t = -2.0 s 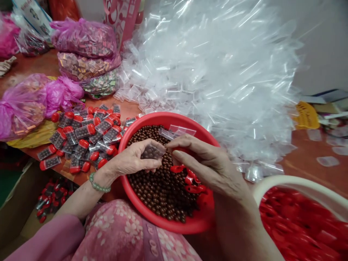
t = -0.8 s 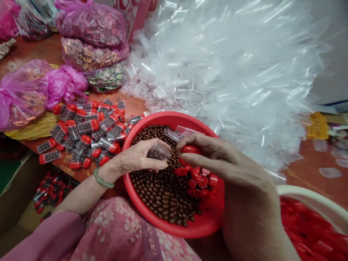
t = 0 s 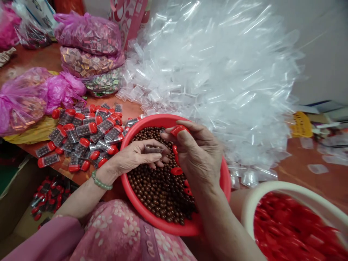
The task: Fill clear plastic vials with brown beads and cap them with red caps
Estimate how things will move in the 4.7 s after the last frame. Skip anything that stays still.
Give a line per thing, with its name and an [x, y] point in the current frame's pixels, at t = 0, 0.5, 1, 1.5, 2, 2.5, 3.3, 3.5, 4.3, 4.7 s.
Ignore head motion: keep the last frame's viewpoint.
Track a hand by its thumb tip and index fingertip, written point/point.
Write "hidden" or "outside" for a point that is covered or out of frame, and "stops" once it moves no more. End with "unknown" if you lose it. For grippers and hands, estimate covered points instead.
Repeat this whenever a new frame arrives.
clear plastic vial: [154, 150] [157, 151] [154, 148] [152, 149] [152, 150] [151, 151] [148, 147] [148, 147] [144, 160] [134, 142]
red cap: [179, 131] [172, 133] [159, 141] [158, 142] [157, 142] [156, 142] [154, 141] [153, 142] [143, 140] [139, 139]
left hand: [166, 156]/[168, 153] [168, 158]/[167, 156] [172, 158]/[162, 160] [173, 157]/[159, 161] [172, 158]/[155, 164] [169, 160]/[154, 164] [170, 152]/[153, 163] [170, 154]/[151, 164] [148, 138]/[153, 149] [136, 133]/[139, 145]
right hand: [177, 131]/[176, 124] [174, 132]/[171, 125] [160, 142]/[157, 133] [159, 143]/[157, 136] [160, 143]/[159, 139] [157, 143]/[159, 142] [140, 169]/[155, 138] [142, 159]/[152, 135] [139, 163]/[145, 141] [143, 156]/[145, 133]

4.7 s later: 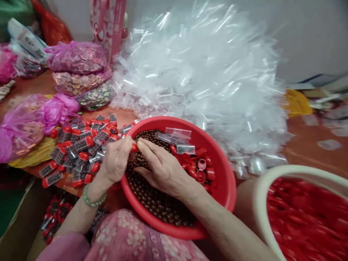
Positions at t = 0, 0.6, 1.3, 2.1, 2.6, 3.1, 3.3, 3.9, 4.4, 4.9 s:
clear plastic vial: [128, 151] [111, 140] [95, 131] stops
red cap: [134, 147] [117, 137] [102, 128] stops
clear plastic vial: hidden [161, 135] [151, 147] [145, 143] [147, 144] [135, 135] [135, 133] [137, 134] hidden hidden
clear plastic vial: hidden hidden hidden hidden hidden hidden hidden [150, 163] [169, 171] [181, 175]
left hand: [129, 142]/[135, 153] [118, 133]/[115, 124] [156, 152]/[155, 142] [151, 143]/[145, 134] [151, 148]/[149, 134] [143, 134]/[137, 128] [142, 133]/[137, 128] [148, 142]/[143, 132] [149, 149]/[148, 156] [148, 170]/[154, 176]
right hand: [141, 163]/[136, 141] [161, 139]/[161, 136] [149, 158]/[148, 147] [149, 152]/[142, 139] [147, 155]/[143, 146] [157, 138]/[155, 143] [155, 149]/[148, 151] [154, 171]/[143, 159] [171, 181]/[158, 166] [185, 183]/[173, 167]

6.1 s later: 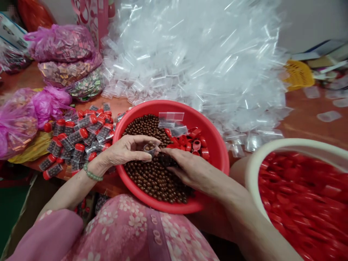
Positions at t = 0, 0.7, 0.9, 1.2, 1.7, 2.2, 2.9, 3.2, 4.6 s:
left hand: [153, 159]/[161, 144] [153, 160]/[159, 153] [153, 165]/[157, 155] [153, 164]/[155, 159] [155, 162]/[154, 156] [154, 162]/[156, 153] [153, 160]/[154, 152] [153, 160]/[154, 151] unknown
right hand: [171, 164]/[159, 156] [146, 155]/[143, 147] [145, 156]/[145, 147] [145, 156]/[146, 147] [142, 154]/[144, 144] [143, 154]/[144, 146] [144, 153]/[150, 147] [145, 152]/[149, 148] [141, 152]/[146, 146]

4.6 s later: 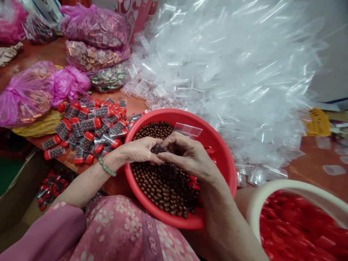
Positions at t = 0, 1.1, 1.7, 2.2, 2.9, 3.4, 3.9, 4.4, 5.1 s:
clear plastic vial: hidden [159, 151] [158, 141] [165, 149] [155, 147] [152, 140] [152, 139] [152, 139] [155, 140]
right hand: [158, 154]/[163, 150] [161, 158]/[178, 157] [176, 138]/[172, 149] [154, 160]/[147, 162] [165, 142]/[159, 139] [160, 151]/[150, 151] [191, 142]/[186, 141] [181, 141]/[186, 146] [184, 144]/[184, 147]

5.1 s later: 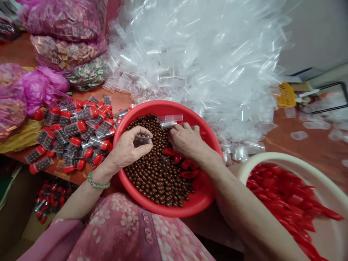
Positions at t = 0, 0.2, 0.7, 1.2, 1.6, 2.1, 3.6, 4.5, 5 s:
clear plastic vial: [142, 139] [144, 139] [141, 135] [141, 135] [141, 137] [144, 141] [137, 141] [136, 144] [134, 146]
red cap: hidden hidden [161, 131] [153, 134] [153, 132] [148, 129] [141, 134] [138, 134] [135, 137]
left hand: [157, 147]/[152, 140] [155, 147]/[153, 141] [158, 140]/[151, 135] [152, 141]/[152, 130] [152, 142]/[154, 132] [161, 148]/[159, 150] [151, 145]/[148, 150] [134, 124]/[140, 138] [130, 127]/[143, 138]
right hand: [172, 136]/[172, 138] [172, 134]/[171, 135] [169, 132]/[168, 129] [156, 133]/[152, 127] [151, 136]/[152, 130] [149, 131]/[149, 126] [134, 151]/[135, 129] [130, 151]/[129, 127] unknown

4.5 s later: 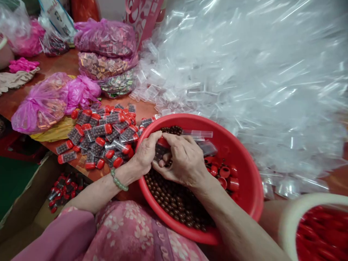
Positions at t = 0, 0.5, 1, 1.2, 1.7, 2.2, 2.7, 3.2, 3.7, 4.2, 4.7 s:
clear plastic vial: [185, 177] [185, 177] [185, 177] [185, 177] [185, 177] [189, 173] [181, 157] [176, 155] [178, 157] [176, 163] [175, 162]
left hand: [160, 131]/[165, 146] [157, 134]/[169, 146] [126, 122]/[115, 106] [131, 116]/[122, 102] [129, 118]/[124, 111] [169, 155]/[175, 147] [198, 169]/[198, 162] [191, 165]/[191, 158] [202, 172]/[192, 162] [208, 182]/[196, 169] [200, 180]/[187, 169]

